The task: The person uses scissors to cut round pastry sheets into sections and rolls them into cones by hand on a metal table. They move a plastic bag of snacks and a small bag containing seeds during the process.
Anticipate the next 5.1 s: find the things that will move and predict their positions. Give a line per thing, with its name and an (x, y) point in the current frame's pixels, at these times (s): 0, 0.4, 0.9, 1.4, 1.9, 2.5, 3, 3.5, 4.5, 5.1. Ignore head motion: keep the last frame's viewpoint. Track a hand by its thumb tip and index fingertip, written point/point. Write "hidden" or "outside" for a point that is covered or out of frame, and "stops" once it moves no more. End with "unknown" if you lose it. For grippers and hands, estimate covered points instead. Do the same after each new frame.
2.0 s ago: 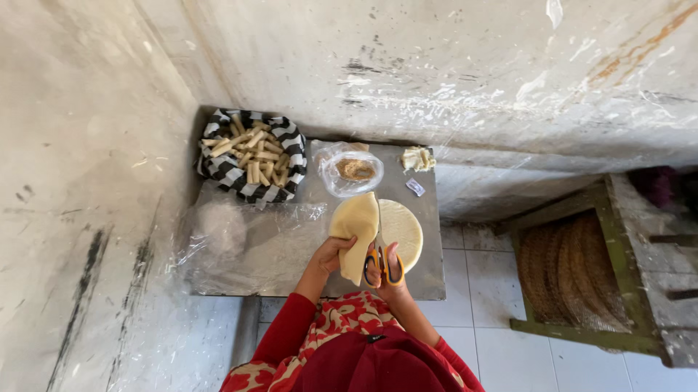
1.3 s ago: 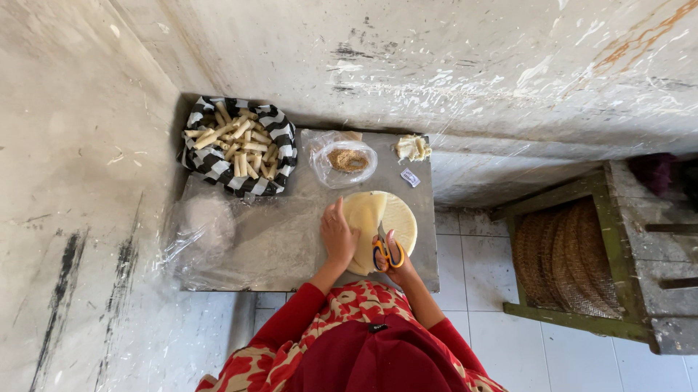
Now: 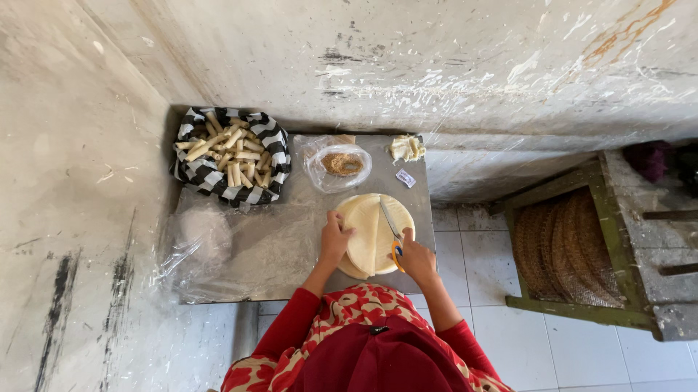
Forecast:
orange-handled scissors: (396, 235) (388, 228) (388, 228) (388, 228) (388, 228) (388, 228) (388, 228) (396, 233) (412, 240) (378, 258)
bunch of cut pastry sheets: (363, 229) (361, 227) (358, 220) (357, 213) (355, 212) (359, 216) (352, 197) (363, 200) (336, 207) (317, 206)
left hand: (354, 229)/(340, 218) (348, 227)/(339, 216) (347, 224)/(352, 225) (352, 220)/(342, 227) (352, 217)/(342, 217) (355, 217)/(349, 209) (351, 206)/(348, 184) (356, 200)/(362, 199) (329, 206)/(335, 204) (310, 202)/(319, 195)
right hand: (389, 256)/(407, 235) (358, 258)/(367, 235) (365, 235)/(360, 226) (359, 201)/(358, 189) (357, 203)/(358, 190) (362, 215)/(347, 197) (362, 204)/(358, 193) (370, 204)/(371, 195) (418, 268)/(399, 256) (402, 282)/(374, 277)

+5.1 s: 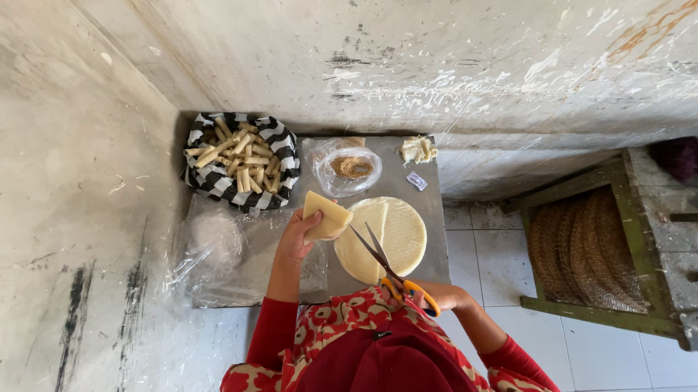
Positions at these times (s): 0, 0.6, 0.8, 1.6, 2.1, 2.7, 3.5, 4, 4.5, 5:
orange-handled scissors: (389, 271) (382, 273) (377, 269) (378, 270) (374, 271) (380, 263) (374, 259) (376, 263) (379, 264) (394, 220)
bunch of cut pastry sheets: (326, 217) (315, 217) (320, 219) (334, 235) (343, 247) (343, 236) (351, 240) (349, 244) (355, 247) (352, 238)
left hand: (319, 213)/(328, 205) (304, 209)/(321, 200) (311, 213)/(325, 204) (322, 240)/(329, 234) (333, 253)/(337, 249) (339, 237)/(339, 200) (350, 238)/(351, 215) (342, 240)/(335, 218) (350, 241)/(350, 229) (341, 238)/(340, 230)
right hand: (414, 296)/(386, 287) (417, 296)/(377, 294) (405, 290)/(370, 288) (424, 278)/(382, 304) (415, 285)/(389, 301) (411, 279)/(391, 296) (402, 272)/(378, 294) (372, 286)/(386, 277) (373, 277)/(385, 275) (404, 242)/(413, 230)

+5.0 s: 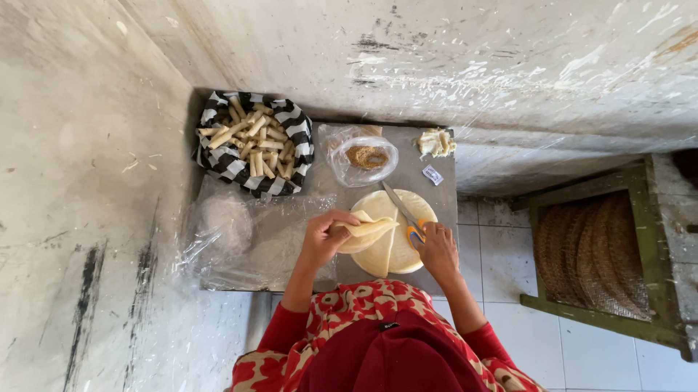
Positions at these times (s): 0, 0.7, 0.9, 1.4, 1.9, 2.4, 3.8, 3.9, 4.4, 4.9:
bunch of cut pastry sheets: (365, 231) (378, 242) (378, 243) (371, 248) (299, 234) (291, 236) stops
bunch of cut pastry sheets: (374, 254) (374, 254) (374, 254) (374, 254) (374, 254) (370, 235) (369, 223) (368, 222) (370, 221) (370, 217)
left hand: (353, 230)/(354, 222) (370, 251)/(334, 210) (368, 252)/(334, 211) (360, 251)/(333, 216) (296, 233)/(288, 214) (364, 278)/(359, 247) (352, 232)/(346, 235) (351, 231)/(346, 232) (355, 229)/(339, 220) (359, 235)/(370, 228)
right hand: (414, 238)/(424, 225) (407, 259)/(413, 262) (406, 258)/(411, 260) (397, 256)/(402, 255) (395, 244)/(396, 236) (382, 261)/(380, 256) (370, 227)/(377, 224) (369, 225)/(377, 224) (407, 223)/(421, 212) (413, 225)/(424, 215)

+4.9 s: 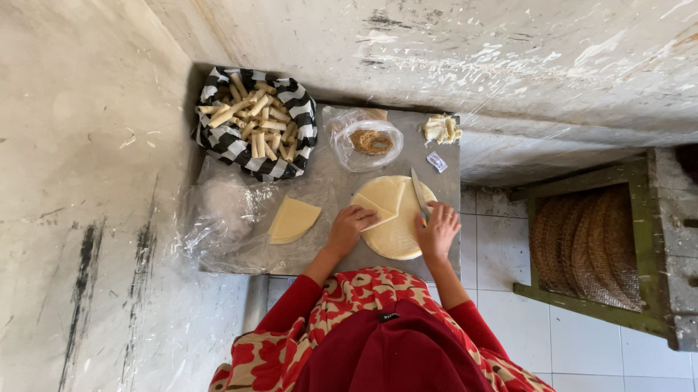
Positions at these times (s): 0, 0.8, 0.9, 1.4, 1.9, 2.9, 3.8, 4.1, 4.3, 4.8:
orange-handled scissors: (423, 207) (428, 215) (428, 215) (428, 215) (424, 215) (441, 216) (367, 221) (385, 207) (386, 208) (425, 232)
bunch of cut pastry sheets: (377, 205) (395, 198) (398, 199) (400, 224) (413, 222) (437, 217) (421, 215) (405, 211) (406, 213) (419, 210)
left hand: (364, 223)/(376, 217) (365, 220)/(369, 215) (367, 217)/(369, 213) (368, 213)/(358, 204) (365, 212)/(360, 201) (368, 216)/(361, 204) (370, 230)/(368, 219) (352, 222)/(369, 237) (347, 203)/(374, 217) (373, 216)/(374, 216)
right hand: (420, 214)/(431, 205) (385, 219)/(395, 221) (385, 219)/(395, 221) (385, 219)/(406, 201) (425, 234)/(440, 220) (428, 230)/(435, 223) (383, 232)/(386, 218) (389, 221)/(400, 209) (389, 223)/(400, 210) (414, 243)/(419, 238)

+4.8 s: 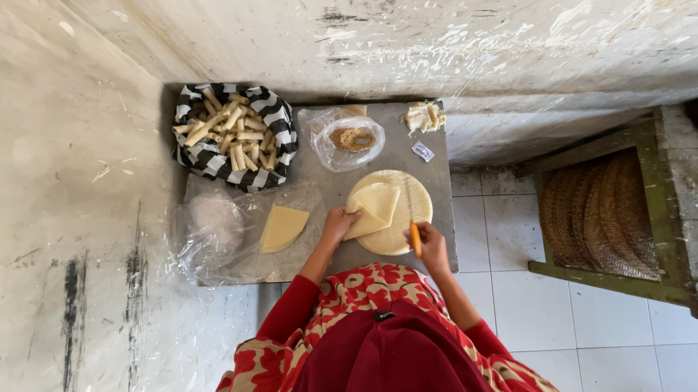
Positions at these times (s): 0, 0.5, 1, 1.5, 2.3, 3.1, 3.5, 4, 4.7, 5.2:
orange-handled scissors: (413, 223) (420, 250) (409, 242) (400, 256) (398, 254) (393, 251) (388, 247) (387, 249) (382, 244) (414, 208)
bunch of cut pastry sheets: (372, 210) (373, 193) (374, 193) (365, 220) (365, 225) (365, 227) (366, 227) (364, 229) (366, 231) (354, 223)
left hand: (360, 213)/(361, 214) (363, 190)/(366, 184) (363, 195)/(366, 193) (353, 220)/(354, 219) (354, 228)/(353, 230) (356, 233)/(356, 233) (356, 233)/(357, 232) (354, 235)/(354, 235) (356, 239)/(356, 238) (345, 223)/(348, 217)
right hand: (402, 236)/(406, 230) (438, 262)/(413, 276) (416, 260)/(408, 261) (406, 269)/(409, 278) (400, 268)/(410, 277) (392, 260)/(403, 272) (385, 256)/(397, 268) (387, 260)/(399, 269) (379, 253)/(393, 265) (378, 226)/(389, 225)

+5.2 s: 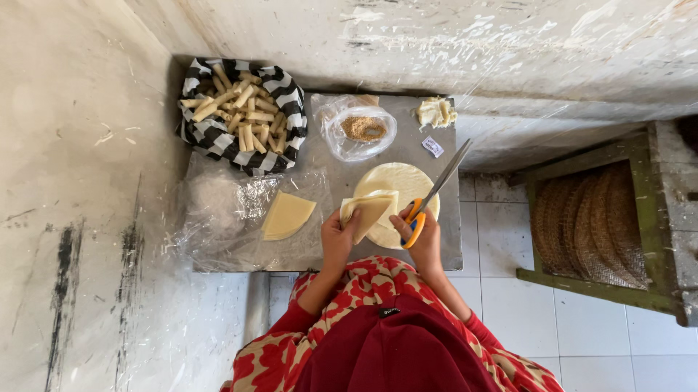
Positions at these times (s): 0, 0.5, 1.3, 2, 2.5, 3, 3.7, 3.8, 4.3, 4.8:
orange-handled scissors: (426, 201) (417, 209) (389, 203) (371, 247) (379, 253) (377, 254) (373, 259) (372, 259) (368, 266) (366, 268)
bunch of cut pastry sheets: (365, 213) (340, 225) (350, 217) (329, 198) (299, 188) (296, 202) (289, 216) (289, 216) (314, 224) (320, 226)
left hand: (356, 213)/(359, 207) (333, 222)/(336, 212) (355, 220)/(337, 196) (321, 198)/(332, 192) (287, 187)/(297, 170) (286, 201)/(293, 185) (279, 221)/(294, 211) (280, 221)/(295, 211) (306, 229)/(322, 221) (312, 230)/(325, 225)
right hand: (392, 217)/(403, 216) (427, 250)/(394, 228) (364, 222)/(373, 206) (361, 260)/(365, 232) (394, 274)/(375, 277) (392, 272)/(380, 278) (394, 281)/(391, 278) (394, 283)/(391, 279) (394, 289)/(377, 288) (393, 287)/(377, 290)

